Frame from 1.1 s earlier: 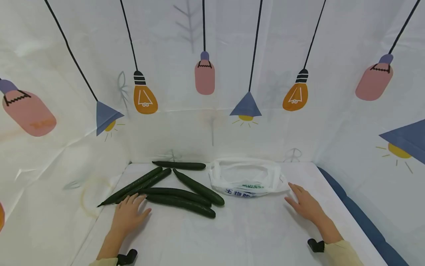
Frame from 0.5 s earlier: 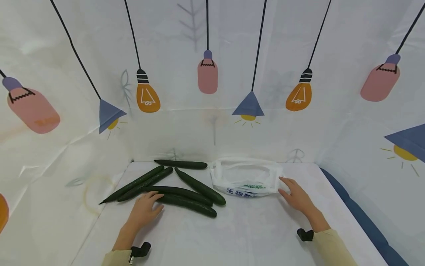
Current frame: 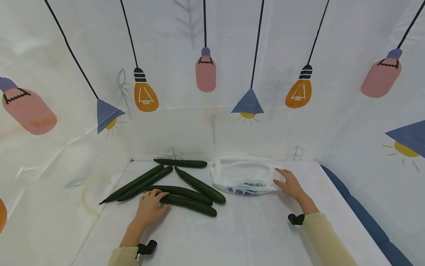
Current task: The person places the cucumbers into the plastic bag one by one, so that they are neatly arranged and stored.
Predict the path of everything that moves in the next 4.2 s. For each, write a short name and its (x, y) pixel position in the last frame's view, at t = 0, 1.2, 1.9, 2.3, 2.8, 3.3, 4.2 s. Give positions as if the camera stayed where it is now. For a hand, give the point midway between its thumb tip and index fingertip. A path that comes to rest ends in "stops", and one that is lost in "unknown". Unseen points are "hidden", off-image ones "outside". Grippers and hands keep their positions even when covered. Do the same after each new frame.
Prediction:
dark green cucumber: (183, 202) (182, 203) (181, 207) (179, 206) (186, 198) (195, 186) (225, 165)
left hand: (168, 203) (187, 207) (188, 211) (186, 210) (193, 202) (203, 189) (231, 168)
right hand: (277, 177) (276, 176) (276, 176) (268, 177) (267, 177) stops

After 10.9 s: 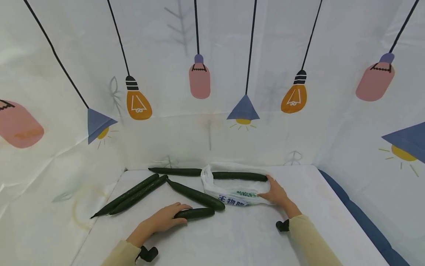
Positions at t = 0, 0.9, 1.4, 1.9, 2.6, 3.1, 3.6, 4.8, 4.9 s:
curved dark green cucumber: (179, 215) (202, 188) (221, 178) (243, 175) (252, 170) (244, 177) (242, 177) (239, 182) (240, 182)
left hand: (187, 217) (211, 190) (231, 182) (251, 176) (260, 173) (253, 180) (250, 179) (246, 184) (246, 184)

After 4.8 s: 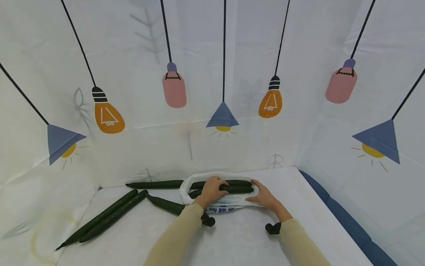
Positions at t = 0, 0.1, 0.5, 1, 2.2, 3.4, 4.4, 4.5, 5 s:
thick dark green cucumber: (177, 208) (177, 208) (177, 208) (177, 208) (174, 212) (169, 221) (185, 201) (188, 200) (198, 195)
left hand: (229, 191) (229, 192) (226, 191) (199, 195) (169, 214) (169, 223) (184, 203) (187, 201) (197, 197)

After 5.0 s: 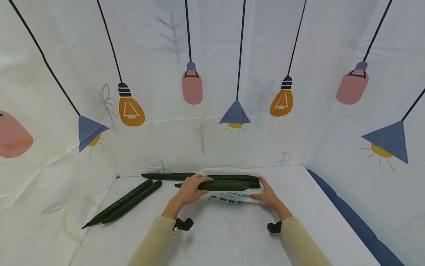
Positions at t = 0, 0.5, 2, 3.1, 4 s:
thick dark green cucumber: (213, 185) (222, 185) (233, 188) stops
left hand: (211, 188) (220, 188) (232, 190) stops

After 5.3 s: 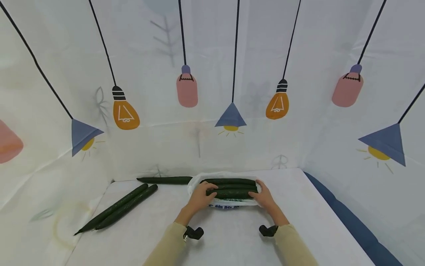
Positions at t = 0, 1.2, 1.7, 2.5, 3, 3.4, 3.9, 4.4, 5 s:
slender dark green cucumber: (129, 207) (129, 207) (129, 207) (132, 207) (134, 209) (134, 210) (144, 207) (155, 195) (171, 182)
left hand: (217, 193) (163, 202) (137, 204) (131, 206) (136, 210) (139, 210) (149, 208) (160, 195) (175, 183)

